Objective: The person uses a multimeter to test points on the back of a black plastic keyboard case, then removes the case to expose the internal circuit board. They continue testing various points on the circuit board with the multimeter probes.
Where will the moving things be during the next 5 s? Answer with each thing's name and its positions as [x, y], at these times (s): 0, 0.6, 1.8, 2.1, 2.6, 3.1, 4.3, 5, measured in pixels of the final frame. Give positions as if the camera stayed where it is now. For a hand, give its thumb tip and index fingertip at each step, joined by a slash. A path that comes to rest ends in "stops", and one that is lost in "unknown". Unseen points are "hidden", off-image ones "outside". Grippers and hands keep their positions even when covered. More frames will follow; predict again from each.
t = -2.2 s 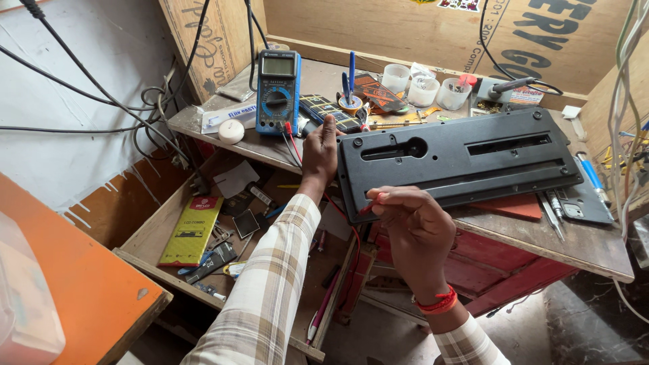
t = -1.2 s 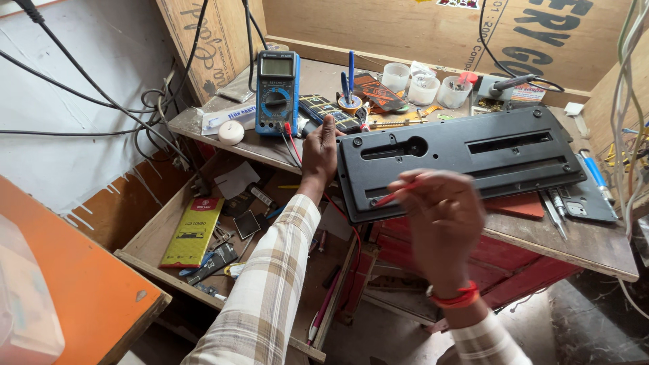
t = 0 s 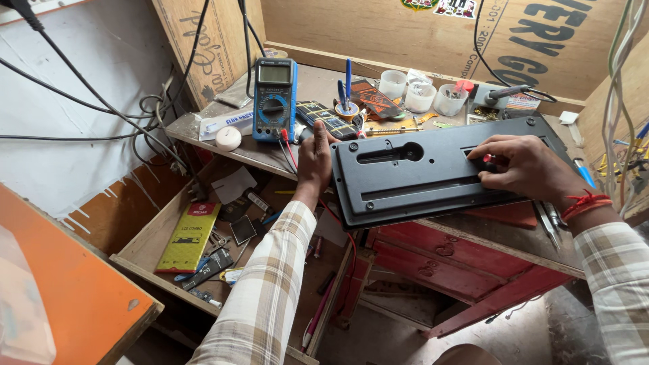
red screwdriver: [489, 159] [509, 153] [581, 15] outside outside [577, 8] outside [550, 37]
black plastic keyboard back cover: [450, 167] [469, 159] [500, 89] [481, 67] [474, 72] [472, 70] [465, 76] [477, 95]
left hand: [321, 101]/[347, 138] [340, 88]/[363, 125] [394, 48]/[389, 76] [385, 38]/[384, 59] [383, 47]/[384, 62] [383, 46]/[383, 62] [375, 52]/[371, 71] [359, 56]/[366, 80]
right hand: [475, 175]/[464, 154] [494, 167]/[482, 149] [586, 2]/outside outside outside [588, 2]/outside outside [538, 126]/[481, 51]

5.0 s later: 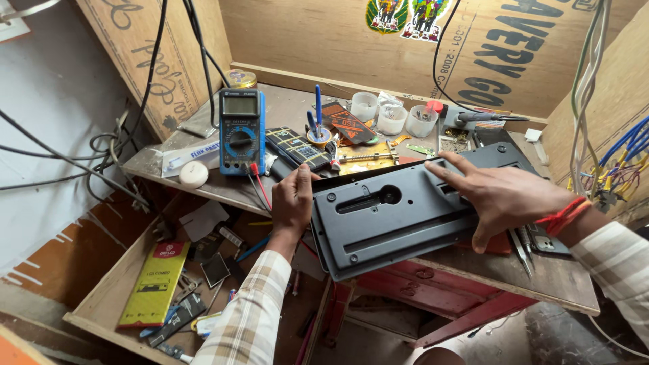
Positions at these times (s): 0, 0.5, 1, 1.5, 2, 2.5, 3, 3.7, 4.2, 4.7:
red screwdriver: [494, 152] [469, 221] [483, 262] hidden hidden hidden hidden hidden hidden hidden
black plastic keyboard back cover: [426, 207] [428, 248] [427, 281] outside outside outside outside outside outside outside
left hand: [305, 160]/[317, 176] [280, 187]/[302, 196] [247, 262]/[262, 221] outside outside outside outside outside outside outside
right hand: [486, 251]/[428, 158] [487, 290]/[425, 192] [482, 348]/[439, 219] outside/[339, 352] outside outside outside outside outside outside

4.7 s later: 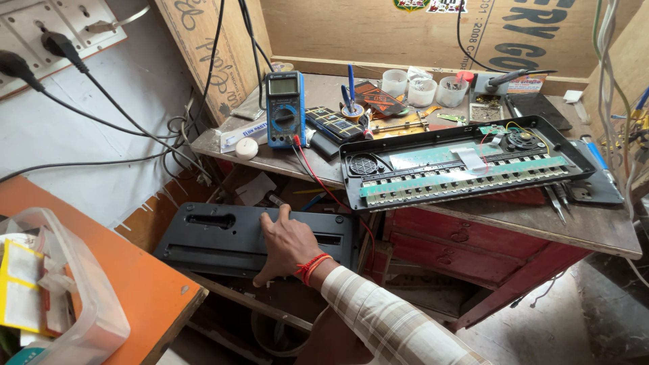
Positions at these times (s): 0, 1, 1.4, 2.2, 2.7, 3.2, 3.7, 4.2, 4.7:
red screwdriver: hidden hidden [539, 230] [536, 126] [517, 119] [516, 118] [517, 124] [526, 126] [534, 121]
toy keyboard body with green circuit boards: [462, 163] [462, 163] [462, 163] [430, 152] [433, 146] [440, 139] [446, 143] [443, 142] [447, 136]
left hand: [386, 330]/[377, 295] [389, 337]/[384, 303] [386, 251]/[378, 271] [353, 109]/[344, 123] [359, 111]/[351, 125] [364, 95]/[359, 112] [365, 111]/[363, 116] [366, 107]/[364, 123] [366, 99]/[364, 117]
right hand: [260, 287]/[272, 215] [292, 282]/[277, 243] [534, 231]/[533, 229] [565, 111]/[535, 115] [539, 107]/[515, 114] [534, 106]/[515, 114] [530, 115]/[516, 119] [539, 114]/[535, 111] [545, 109]/[564, 103]

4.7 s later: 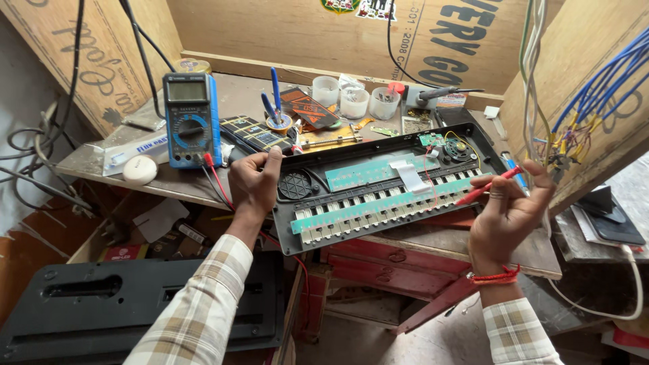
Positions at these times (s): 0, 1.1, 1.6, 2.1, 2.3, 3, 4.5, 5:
red screwdriver: [485, 188] [499, 196] [496, 184] [487, 141] [490, 143] [479, 141] [470, 147] [461, 145]
left hand: [277, 147]/[278, 168] [273, 150]/[280, 165] [278, 151]/[283, 170] [285, 145]/[288, 161] [287, 144]/[290, 165] [293, 142]/[297, 159] [292, 146]/[295, 163] [289, 146]/[291, 161]
right hand: [498, 176]/[519, 168] [521, 188]/[542, 184] [514, 177]/[540, 172] [501, 126]/[521, 119] [501, 129]/[520, 124] [487, 132]/[503, 127] [467, 137]/[489, 132] [463, 125]/[474, 122]

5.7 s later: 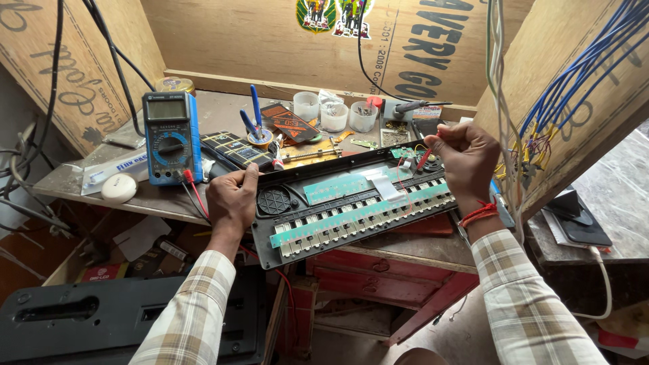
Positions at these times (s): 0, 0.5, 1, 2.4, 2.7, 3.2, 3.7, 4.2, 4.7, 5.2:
red screwdriver: [426, 155] [428, 155] [430, 152] [434, 153] [435, 151] [435, 151] [433, 151] [435, 150] stops
right hand: [430, 137]/[440, 132] [430, 143]/[443, 131] [430, 142]/[439, 132] [433, 139]/[450, 132] [439, 135]/[448, 130] [439, 135]/[447, 131] [438, 134]/[444, 129] [435, 138]/[451, 131] [438, 137]/[454, 131] [447, 136]/[455, 130]

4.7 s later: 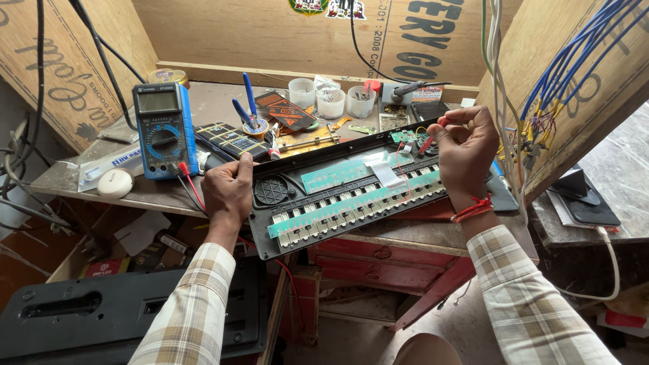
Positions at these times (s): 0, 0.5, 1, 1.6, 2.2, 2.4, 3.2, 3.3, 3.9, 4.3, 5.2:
red screwdriver: [431, 138] [433, 135] [433, 136] [427, 148] [422, 149] [412, 151] [281, 361] [283, 364] [256, 277] [365, 158] [320, 168]
toy keyboard body with green circuit boards: [355, 189] [356, 187] [356, 187] [354, 187] [361, 186] [356, 186] [363, 188] [364, 189] [355, 196] [351, 199] [340, 191]
left hand: [248, 152]/[254, 166] [246, 151]/[254, 165] [246, 152]/[253, 166] [243, 152]/[250, 167] [238, 149]/[249, 178] [235, 149]/[244, 175] [224, 154]/[232, 192] [225, 155]/[232, 194] [217, 160]/[227, 189] [210, 159]/[221, 200] [209, 152]/[220, 187]
right hand: [433, 123]/[449, 115] [442, 121]/[450, 115] [444, 118]/[451, 112] [410, 158]/[411, 149] [411, 151]/[408, 144] [389, 158]/[385, 152] outside outside [267, 293]/[247, 272] [379, 141]/[398, 121] [327, 153]/[342, 147]

